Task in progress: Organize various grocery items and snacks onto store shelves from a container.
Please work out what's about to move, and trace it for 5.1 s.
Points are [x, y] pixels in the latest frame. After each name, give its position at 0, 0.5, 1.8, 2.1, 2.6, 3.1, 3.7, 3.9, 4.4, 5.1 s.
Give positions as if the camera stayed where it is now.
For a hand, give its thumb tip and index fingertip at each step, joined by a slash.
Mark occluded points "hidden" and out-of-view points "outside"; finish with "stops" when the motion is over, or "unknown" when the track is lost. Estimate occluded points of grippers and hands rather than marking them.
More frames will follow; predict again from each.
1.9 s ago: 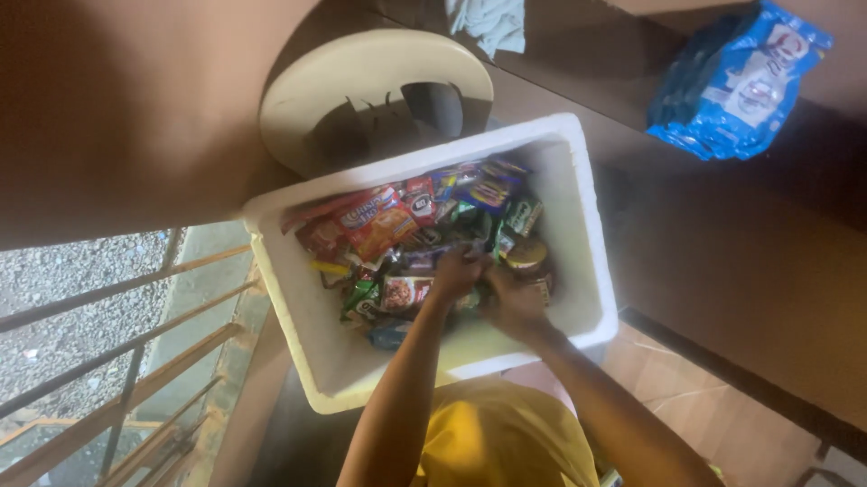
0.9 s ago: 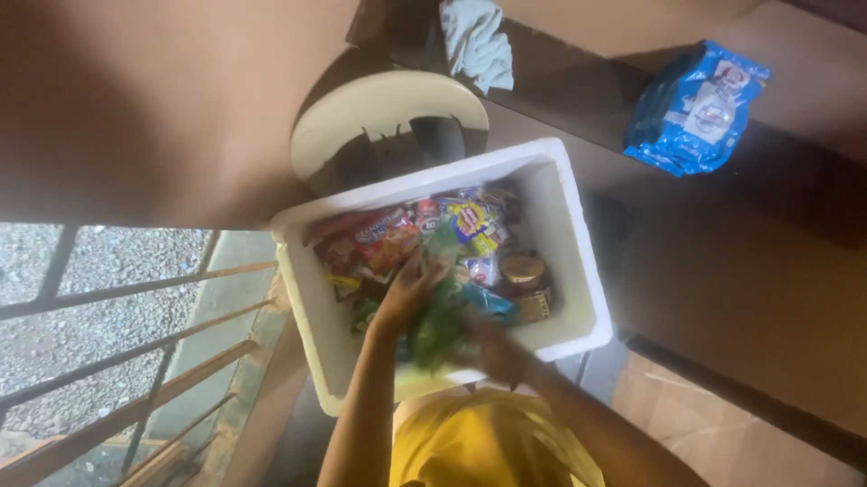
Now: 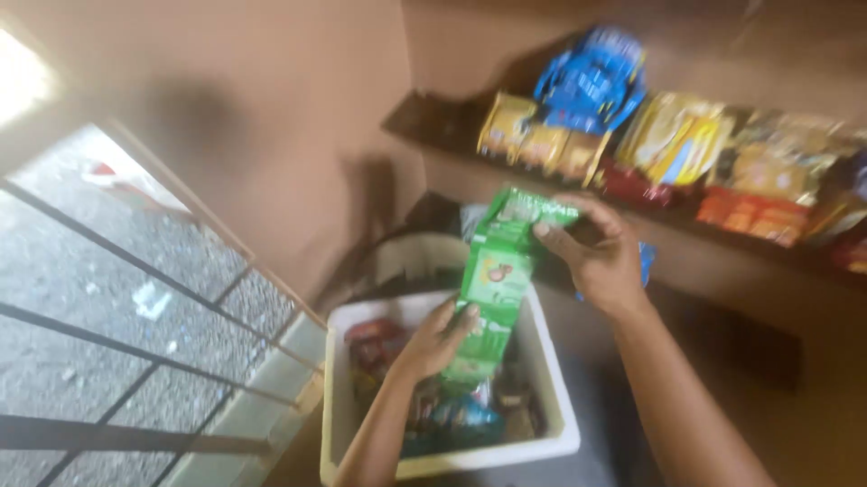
green Milo sachet strip: [496, 277] [552, 277] [518, 244] [478, 224] [451, 202] [429, 201] [437, 172] [403, 213] [404, 198] [368, 237]
left hand: [475, 316]/[478, 310] [557, 267]/[547, 214] [528, 239]/[508, 175] [485, 204]/[469, 151] [446, 215]/[467, 192] [418, 173]/[435, 160] [406, 193]/[433, 175] [381, 206]/[420, 191] [390, 188]/[399, 161] [353, 188]/[391, 131]
right hand: [542, 233]/[549, 206] [628, 250]/[658, 165] [551, 223]/[540, 162] [492, 209]/[496, 141] [511, 119]/[503, 63] [496, 125]/[503, 31] [490, 112]/[514, 35] [459, 144]/[432, 139] [425, 195]/[437, 131] [411, 170]/[364, 156]

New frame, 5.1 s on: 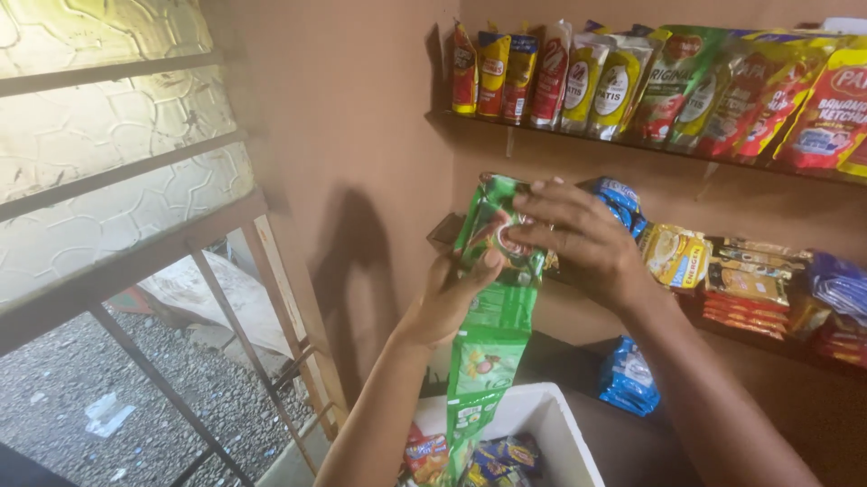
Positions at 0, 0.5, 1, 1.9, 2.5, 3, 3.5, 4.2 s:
green Milo sachet strip: [499, 291] [511, 264] [504, 295] [531, 251] [524, 299] [542, 256] [522, 297] [558, 247]
left hand: [498, 252]/[508, 219] [504, 268]/[508, 234] [498, 269]/[519, 274] [503, 294]/[510, 278] [522, 304]/[529, 264] [515, 312]/[517, 254] [497, 291]/[517, 281] [509, 301]/[511, 286]
right hand: [537, 242]/[517, 228] [523, 257]/[531, 208] [540, 251]/[523, 232] [541, 252]/[592, 162] [549, 304]/[565, 197] [531, 276]/[575, 189] [547, 299]/[528, 249] [551, 269]/[608, 177]

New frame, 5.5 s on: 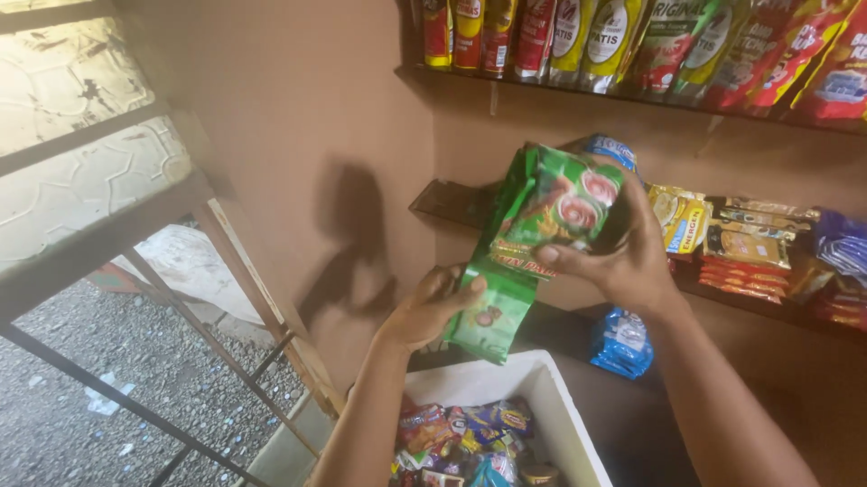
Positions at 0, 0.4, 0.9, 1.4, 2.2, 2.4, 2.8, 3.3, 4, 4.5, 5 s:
green Milo sachet strip: [545, 230] [508, 285] [500, 243] [520, 234] [532, 235] [547, 216] [575, 235] [680, 257] [823, 193] outside outside
left hand: [482, 283]/[498, 283] [468, 304]/[493, 258] [485, 279]/[484, 223] [453, 267]/[488, 259] [512, 286]/[465, 174] [536, 259]/[498, 164] [552, 259]/[541, 167] [635, 221]/[634, 208] [806, 179]/[731, 163] outside outside
right hand: [546, 254]/[580, 164] [536, 283]/[528, 268] [540, 272]/[563, 186] [521, 273]/[572, 180] [549, 287]/[586, 167] [537, 273]/[616, 166] [595, 258]/[634, 225] [679, 297]/[731, 227] [846, 189]/[844, 165] outside outside

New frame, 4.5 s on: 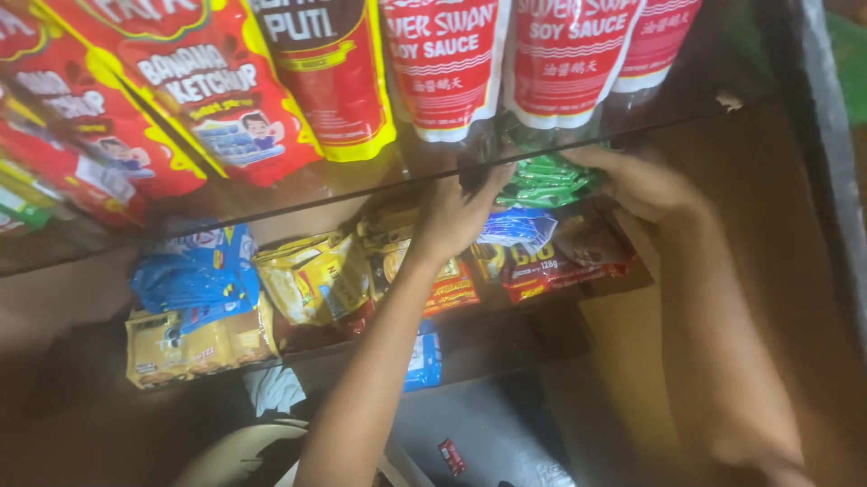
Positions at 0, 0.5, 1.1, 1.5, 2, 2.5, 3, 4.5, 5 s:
green Milo sachet strip: [545, 181] [569, 201] [589, 209] [588, 208] [595, 206] [588, 200] [566, 203] [546, 207] hidden
left hand: [511, 164]/[505, 149] [575, 200]/[511, 161] [582, 226]/[551, 155] [585, 228]/[551, 155] [582, 218]/[553, 151] [576, 218]/[555, 166] [552, 221]/[533, 159] [414, 480]/[409, 462] outside
right hand: [573, 154]/[564, 149] [583, 166]/[560, 167] [600, 170]/[593, 162] [598, 238]/[614, 179] [619, 236]/[637, 211] [586, 234]/[626, 194] [583, 247]/[610, 195] [381, 470]/[366, 445] outside

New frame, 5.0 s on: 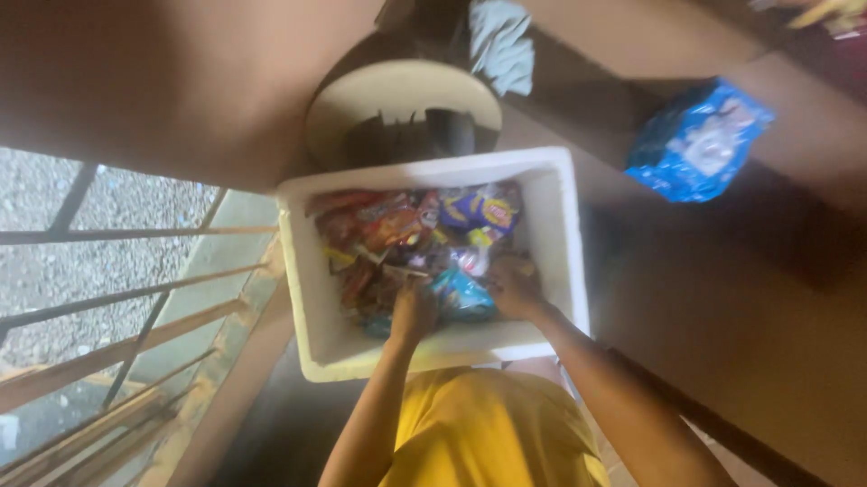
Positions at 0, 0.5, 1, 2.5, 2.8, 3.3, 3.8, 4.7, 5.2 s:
yellow Tang sachet strip: [481, 238] [481, 238] [481, 238] [452, 283] [448, 272] [470, 239] [464, 271] [679, 283] [687, 244]
left hand: [434, 292]/[428, 279] [408, 278]/[411, 260] [414, 273]/[408, 261] [437, 283]/[437, 275] [439, 307]/[438, 299] [420, 303]/[432, 301] [476, 234]/[476, 208] unknown
right hand: [490, 285]/[490, 270] [466, 266]/[486, 231] [459, 285]/[466, 276] [472, 318]/[476, 309] [495, 300]/[479, 264] [489, 300]/[490, 220] [515, 434]/[527, 260] unknown

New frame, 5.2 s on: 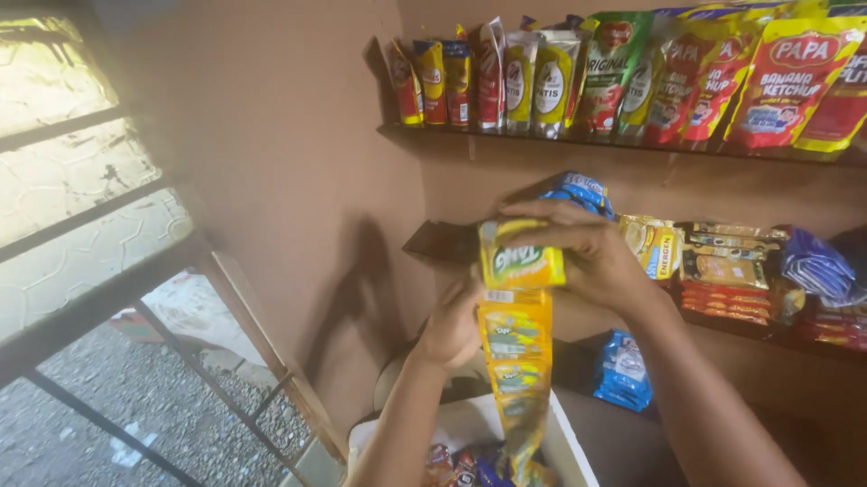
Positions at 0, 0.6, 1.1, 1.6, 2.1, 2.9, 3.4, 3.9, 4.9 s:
yellow Tang sachet strip: [519, 311] [518, 294] [528, 295] [550, 309] [535, 280] [524, 314] [507, 300] [526, 322] [590, 296]
left hand: [485, 276]/[520, 272] [517, 278]/[523, 242] [522, 276]/[510, 266] [540, 272]/[539, 238] [532, 243]/[515, 219] [515, 276]/[526, 269] [499, 253]/[482, 254] [510, 292]/[510, 288] [558, 289]/[574, 269]
right hand: [527, 269]/[506, 242] [546, 267]/[540, 236] [557, 270]/[548, 244] [581, 262]/[564, 242] [556, 232]/[553, 222] [558, 240]/[547, 229] [538, 255]/[535, 218] [573, 261]/[564, 245] [625, 242]/[611, 229]

